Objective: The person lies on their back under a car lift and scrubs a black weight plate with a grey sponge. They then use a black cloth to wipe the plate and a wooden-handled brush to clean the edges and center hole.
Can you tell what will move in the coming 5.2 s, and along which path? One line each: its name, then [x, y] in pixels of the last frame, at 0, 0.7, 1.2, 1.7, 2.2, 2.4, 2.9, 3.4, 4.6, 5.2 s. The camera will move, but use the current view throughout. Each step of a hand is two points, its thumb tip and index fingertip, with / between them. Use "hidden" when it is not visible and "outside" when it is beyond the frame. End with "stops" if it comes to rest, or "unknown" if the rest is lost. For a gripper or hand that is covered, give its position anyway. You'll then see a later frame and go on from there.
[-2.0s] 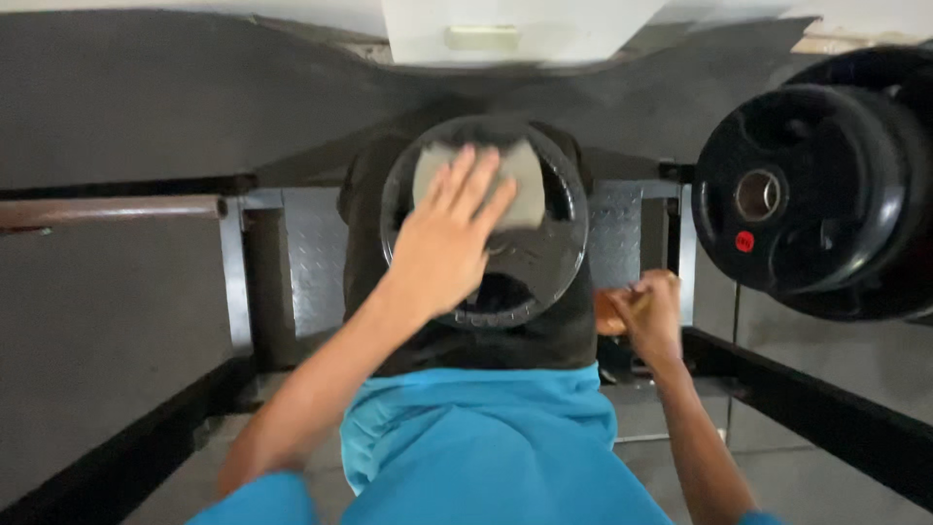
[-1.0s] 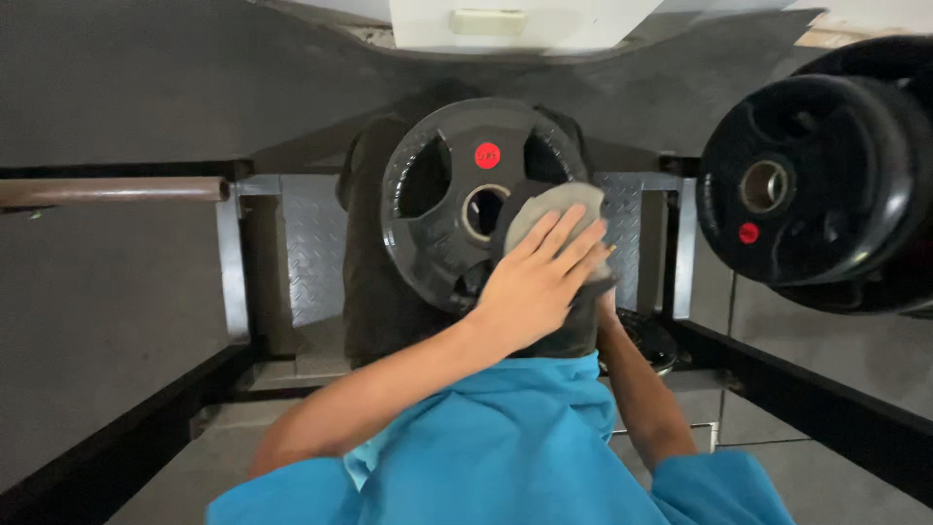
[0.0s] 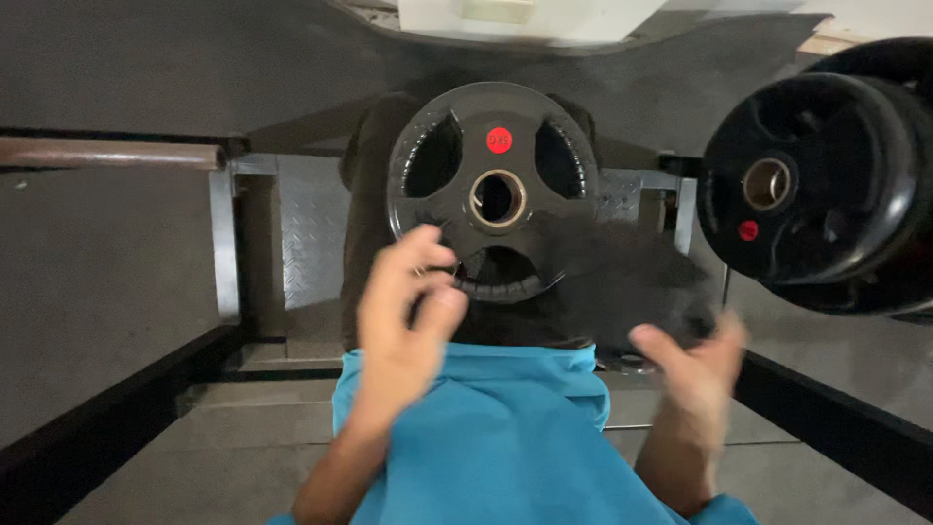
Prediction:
grey and black cleaning cloth: [627, 284] [561, 233] [539, 267] [596, 227] [577, 152] [571, 131] [547, 104] [388, 154] [465, 275] [503, 301]
left hand: [457, 297]/[439, 242] [362, 224]/[363, 214] [352, 219]/[352, 210] [346, 223]/[323, 209] [349, 222]/[333, 209] [344, 222]/[331, 209] [349, 217]/[342, 209] [335, 219]/[327, 211] [307, 217]/[309, 213] [310, 218]/[308, 213]
right hand: [625, 330]/[645, 303] [540, 272]/[535, 245] [535, 281]/[528, 260] [585, 240]/[587, 218] [571, 149]/[573, 114] [566, 132]/[568, 92] [547, 86]/[539, 64] [373, 164]/[373, 151] [432, 327]/[436, 308] [499, 315]/[505, 306]

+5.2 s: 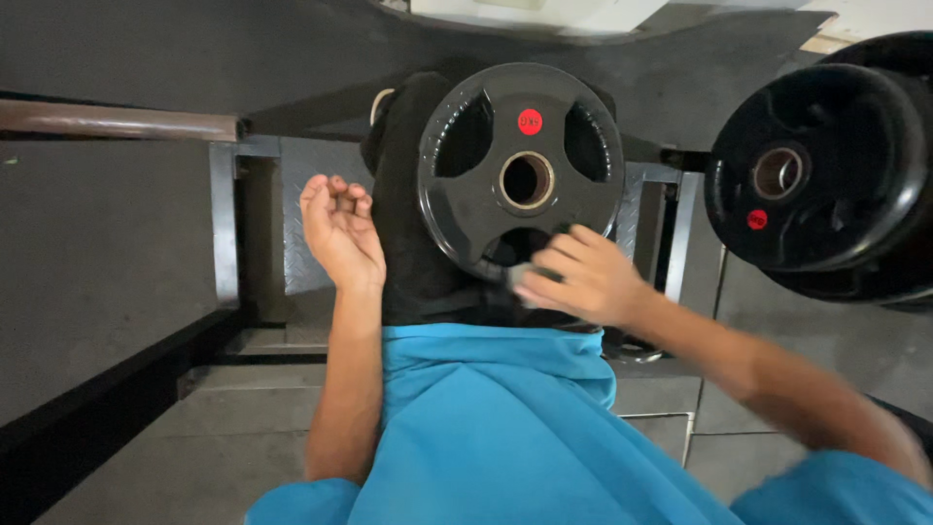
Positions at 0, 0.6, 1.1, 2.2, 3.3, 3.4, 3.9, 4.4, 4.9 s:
grey and black cleaning cloth: [522, 283] [610, 235] [677, 195] [501, 172] [520, 140] [507, 122] [467, 85] [429, 78] [361, 163]
right hand: [518, 297]/[524, 288] [616, 226]/[623, 225] [678, 177]/[652, 157] [500, 177]/[492, 167] [524, 167]/[509, 149] [504, 146]/[489, 122] [446, 104]/[436, 90] [397, 77]/[411, 73] [353, 174]/[359, 160]

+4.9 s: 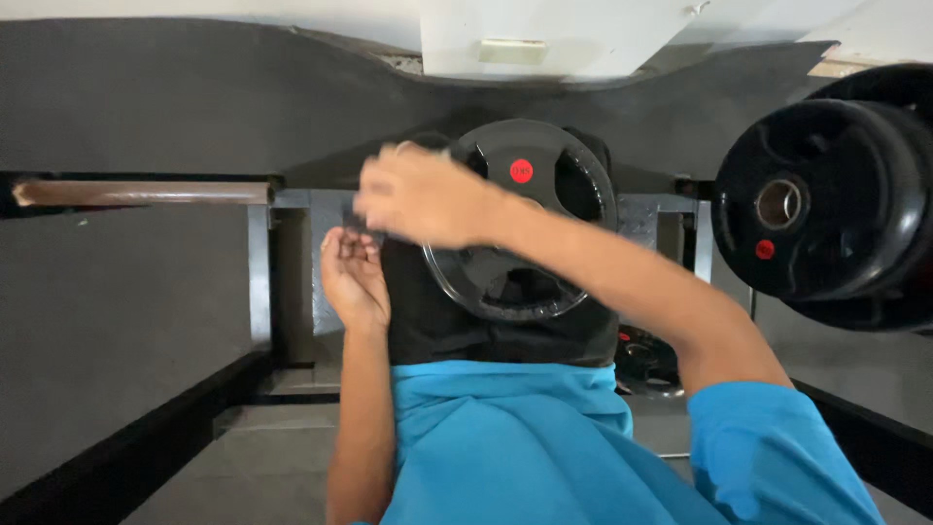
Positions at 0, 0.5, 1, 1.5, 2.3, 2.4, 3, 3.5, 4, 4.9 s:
grey and black cleaning cloth: [372, 216] [433, 259] [451, 263] [475, 231] [502, 201] [494, 214] [513, 263] [578, 257] [570, 209] [558, 273]
right hand: [364, 226]/[371, 213] [391, 347]/[407, 332] [397, 334]/[408, 314] [460, 249]/[473, 247] [492, 208]/[483, 199] [486, 224]/[481, 221] [504, 263]/[499, 265] [561, 257]/[555, 259] [553, 199]/[551, 199] [547, 272]/[546, 272]

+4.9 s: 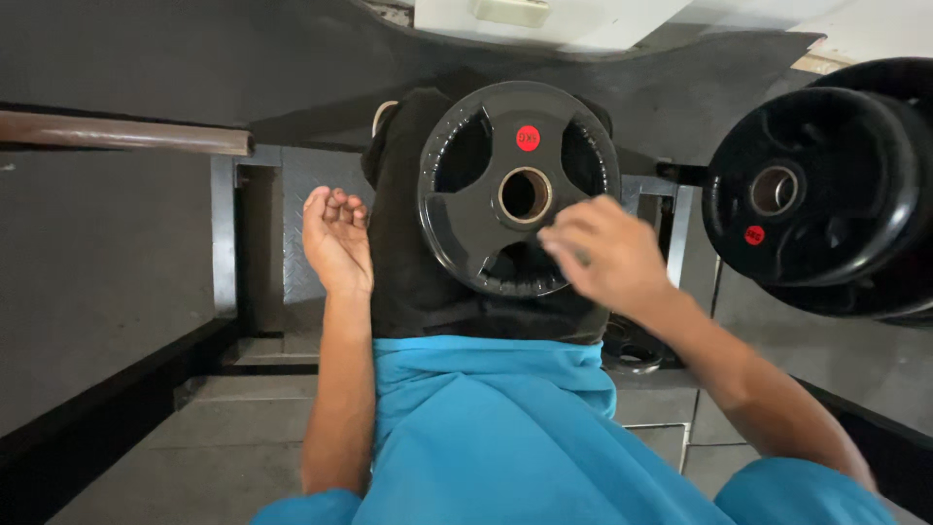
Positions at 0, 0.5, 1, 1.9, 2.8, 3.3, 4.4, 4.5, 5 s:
grey and black cleaning cloth: [561, 248] [494, 174] [483, 200] [512, 102] [587, 152] [592, 145] [576, 221] [568, 224] [601, 273]
right hand: [551, 247]/[548, 247] [471, 206]/[475, 201] [414, 237]/[427, 232] [444, 90]/[464, 101] [570, 144]/[585, 154] [585, 139]/[590, 149] [557, 244]/[581, 190] [538, 263]/[547, 222] [602, 265]/[594, 255]

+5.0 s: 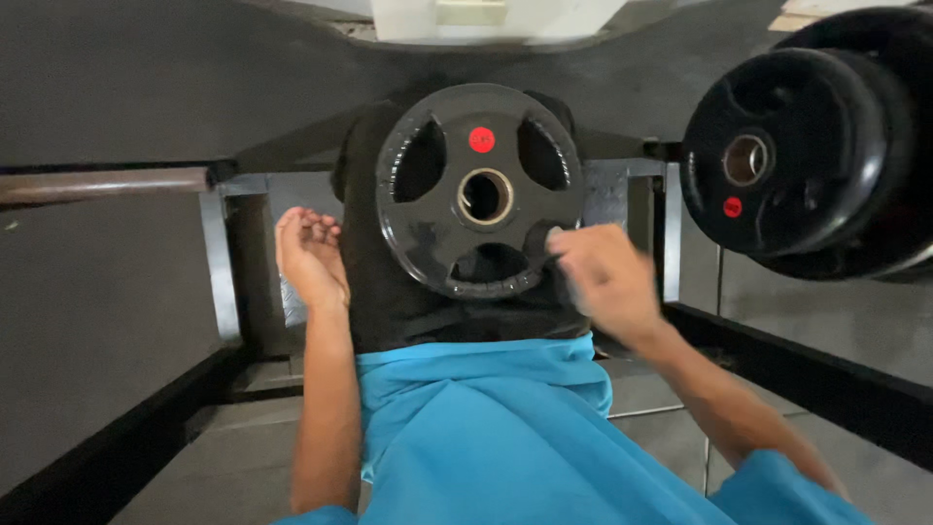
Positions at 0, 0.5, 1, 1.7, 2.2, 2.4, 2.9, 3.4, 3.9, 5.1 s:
grey and black cleaning cloth: [569, 265] [673, 253] [676, 247] [575, 259] [580, 218] [564, 249] [568, 197] [553, 260] [535, 260] [469, 277]
right hand: [569, 258]/[560, 248] [669, 204]/[660, 185] [712, 234]/[696, 210] [583, 282]/[557, 256] [582, 248]/[553, 225] [568, 269]/[539, 252] [565, 232]/[531, 207] [540, 281]/[513, 258] [524, 284]/[497, 264] [405, 324]/[393, 314]

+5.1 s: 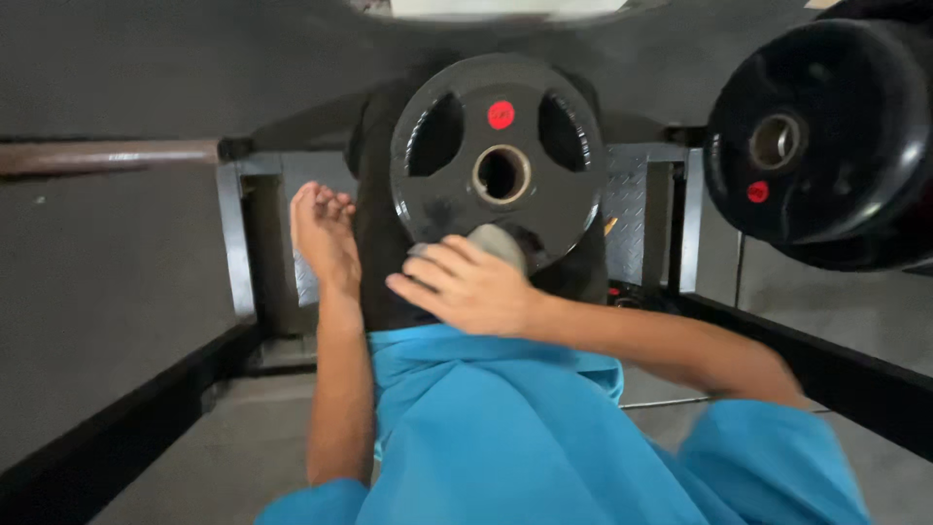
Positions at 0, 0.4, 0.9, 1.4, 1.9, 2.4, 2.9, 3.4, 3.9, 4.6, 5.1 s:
grey and black cleaning cloth: [484, 255] [450, 253] [422, 146] [529, 71] [431, 85] [572, 113] [568, 238] [623, 189] [495, 273] [542, 261] [498, 146]
left hand: [309, 196]/[314, 191] [311, 198]/[317, 195] [312, 201]/[315, 201] [313, 204]/[318, 206] [312, 207]/[315, 206] [318, 197]/[324, 195] [320, 199]/[326, 197] [318, 201]/[322, 201] [317, 200]/[322, 198] [318, 205]/[320, 205] [345, 200]/[335, 198]
right hand: [419, 301]/[407, 291] [428, 290]/[423, 270] [370, 166]/[383, 148] [519, 75]/[540, 71] [419, 90]/[444, 80] [570, 125]/[586, 121] [559, 257]/[584, 241] [632, 182]/[639, 175] [490, 298]/[491, 295] [549, 278]/[558, 281] [482, 140]/[504, 128]

